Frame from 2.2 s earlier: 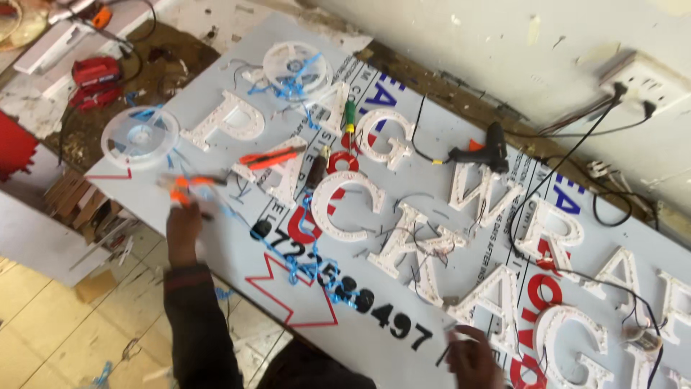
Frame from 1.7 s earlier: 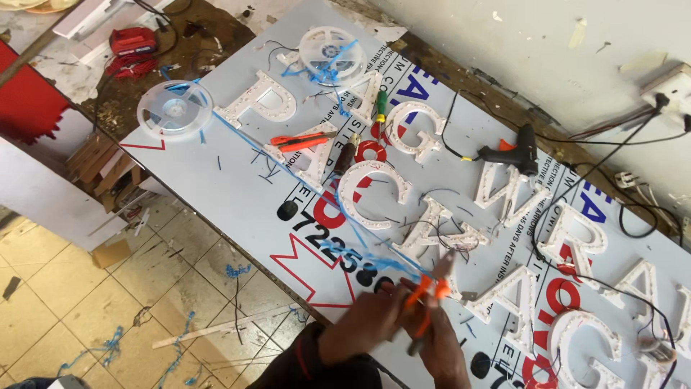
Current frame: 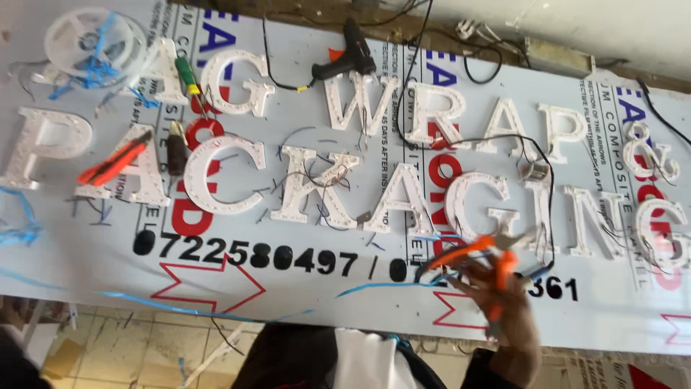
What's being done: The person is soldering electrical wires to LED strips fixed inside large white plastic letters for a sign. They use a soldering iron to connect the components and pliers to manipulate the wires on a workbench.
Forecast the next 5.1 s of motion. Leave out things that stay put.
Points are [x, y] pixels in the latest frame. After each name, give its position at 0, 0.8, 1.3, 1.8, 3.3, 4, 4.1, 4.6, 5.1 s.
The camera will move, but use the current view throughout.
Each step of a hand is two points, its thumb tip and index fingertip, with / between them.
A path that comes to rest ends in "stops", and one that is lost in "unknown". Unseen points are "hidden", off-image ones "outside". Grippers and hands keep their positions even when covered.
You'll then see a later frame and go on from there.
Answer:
orange-handled pliers: [491, 254] [468, 322] [429, 276] [372, 272] [374, 268] [452, 257] [454, 250] [457, 245] [511, 289]
long blue tape backing strip: hidden [185, 252] [170, 253] stops
short thin wire pieces: hidden hidden hidden [351, 257] [358, 262] [402, 266] [408, 267] [441, 270] [398, 259]
right hand: [481, 289]/[472, 263] [474, 345]/[458, 311] [430, 295]/[417, 265] [364, 298]/[358, 275] [371, 287]/[367, 277] [400, 269]/[412, 278] [408, 263]/[418, 271] [453, 237]/[455, 242] [496, 277]/[498, 293]

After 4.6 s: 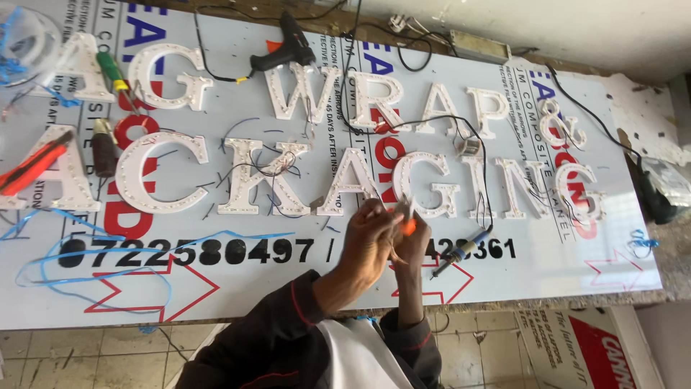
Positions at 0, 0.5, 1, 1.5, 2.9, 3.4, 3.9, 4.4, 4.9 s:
orange-handled pliers: [406, 221] [454, 254] [385, 266] [362, 272] [353, 248] [370, 239] [437, 191] [345, 200] [363, 236]
short thin wire pieces: [391, 243] [352, 238] [317, 234] [286, 230] [345, 238] [360, 225] [341, 231] [322, 237] [273, 210]
left hand: [414, 241]/[398, 240] [351, 217]/[354, 214] [273, 210]/[266, 211] [285, 225]/[282, 228] [349, 238]/[344, 240] [335, 211]/[345, 213] [324, 206]/[320, 211] [317, 235]/[320, 247] [260, 206]/[275, 201]
right hand: [401, 215]/[404, 220] [441, 244]/[444, 259] [369, 267]/[374, 275] [350, 278]/[353, 277] [342, 253]/[345, 252] [360, 238]/[364, 235] [415, 175]/[428, 186] [340, 194]/[332, 196] [354, 233]/[350, 235]

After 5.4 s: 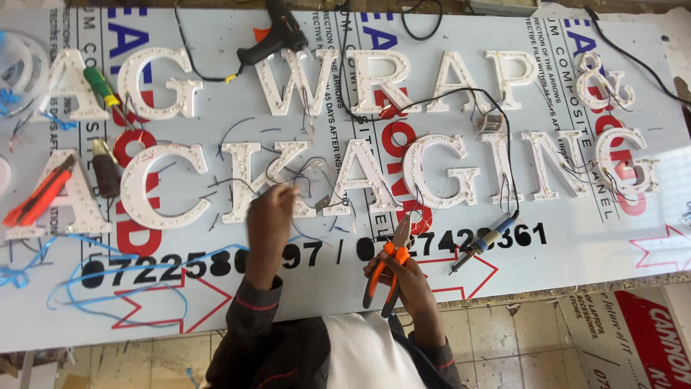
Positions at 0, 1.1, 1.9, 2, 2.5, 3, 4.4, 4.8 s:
orange-handled pliers: [391, 259] [346, 250] [379, 229] [386, 224] [431, 218] [387, 254] [347, 238] [353, 230]
short thin wire pieces: [294, 194] [327, 238] [317, 216] [315, 212] [307, 197] [292, 201] [330, 229] [308, 223]
left hand: [297, 190]/[294, 190] [332, 239]/[335, 235] [377, 249]/[391, 264] [355, 218]/[377, 213] [300, 187]/[309, 184] [295, 201]/[293, 197] [333, 232]/[335, 228] [354, 265]/[371, 262]
right hand: [378, 254]/[374, 254] [340, 261]/[337, 251] [359, 251]/[369, 244] [371, 226]/[373, 218] [418, 210]/[419, 225] [372, 249]/[375, 258] [341, 247]/[346, 244] [348, 249]/[358, 246]

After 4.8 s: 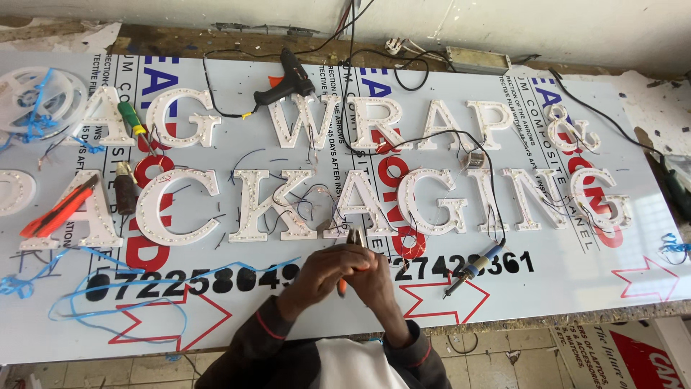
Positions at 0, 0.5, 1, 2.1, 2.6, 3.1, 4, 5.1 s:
orange-handled pliers: [352, 251] [365, 201] [336, 247] [377, 220] [331, 256] [341, 251] [411, 212] [380, 266]
short thin wire pieces: [312, 235] [286, 223] [255, 209] [306, 237] [313, 252] [323, 240] [259, 204] hidden
left hand: [354, 268]/[370, 265] [342, 244]/[367, 235] [262, 217]/[273, 212] [300, 232]/[310, 242] [316, 250]/[313, 261] [320, 252]/[326, 234] [256, 205]/[257, 189] [242, 160]/[235, 151]
right hand: [346, 269]/[356, 266] [359, 199]/[364, 201] [337, 251]/[331, 250] [373, 220]/[373, 216] [323, 264]/[324, 260] [328, 262]/[338, 260] [405, 214]/[406, 222] [369, 264]/[365, 273]

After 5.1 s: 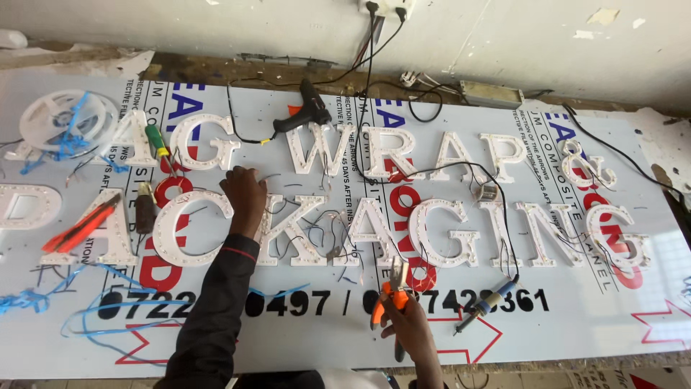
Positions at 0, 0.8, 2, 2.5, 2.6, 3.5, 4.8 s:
orange-handled pliers: [393, 297] [349, 270] [356, 256] [432, 212] [412, 230] [341, 260] [374, 214]
short thin wire pieces: hidden [291, 204] [347, 257] [317, 250] [310, 248] [327, 252] hidden
left hand: [260, 180]/[255, 171] [292, 210]/[295, 200] [323, 246]/[334, 252] [303, 243]/[311, 243] [301, 235]/[305, 245] [326, 249]/[328, 263] [355, 282]/[358, 278]
right hand: [382, 295]/[377, 304] [341, 276]/[346, 272] [349, 262]/[351, 257] [417, 212]/[423, 221] [395, 233]/[400, 241] [330, 274]/[336, 266] [387, 226]/[381, 225]

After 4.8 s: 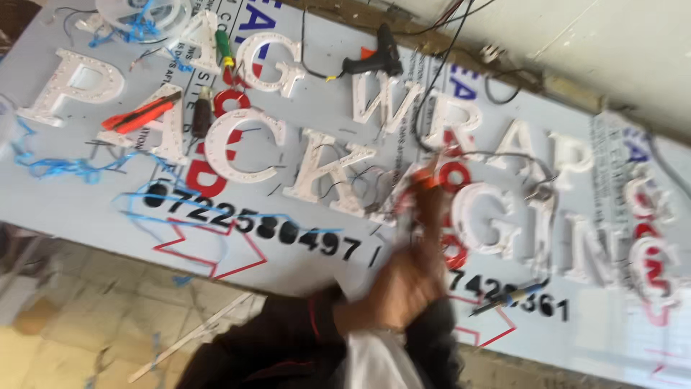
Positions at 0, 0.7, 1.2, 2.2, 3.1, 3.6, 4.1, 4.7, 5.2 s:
orange-handled pliers: [426, 182] [350, 185] [311, 134] [313, 127] stops
blue-handled soldering iron: [512, 296] [512, 296] [512, 296] [531, 297] [512, 175] [499, 166] [494, 168] [499, 176] [486, 176]
short thin wire pieces: hidden [313, 182] [306, 188] [423, 227] [408, 196] [389, 217] [380, 249] [385, 234] [445, 226]
left hand: [422, 234]/[427, 231] [301, 182]/[306, 166] [306, 190]/[306, 188] [429, 232]/[424, 229] [409, 186]/[415, 183] [398, 205]/[388, 215] [384, 257]/[379, 257] [388, 235]/[383, 237] [451, 225]/[449, 224]
right hand: [443, 195]/[439, 192] [347, 181]/[347, 187] [309, 158]/[306, 141] [541, 289]/[534, 298] [521, 164]/[512, 171] [510, 156]/[499, 161] [506, 162]/[496, 166] [506, 163]/[497, 172] [492, 163]/[482, 168]

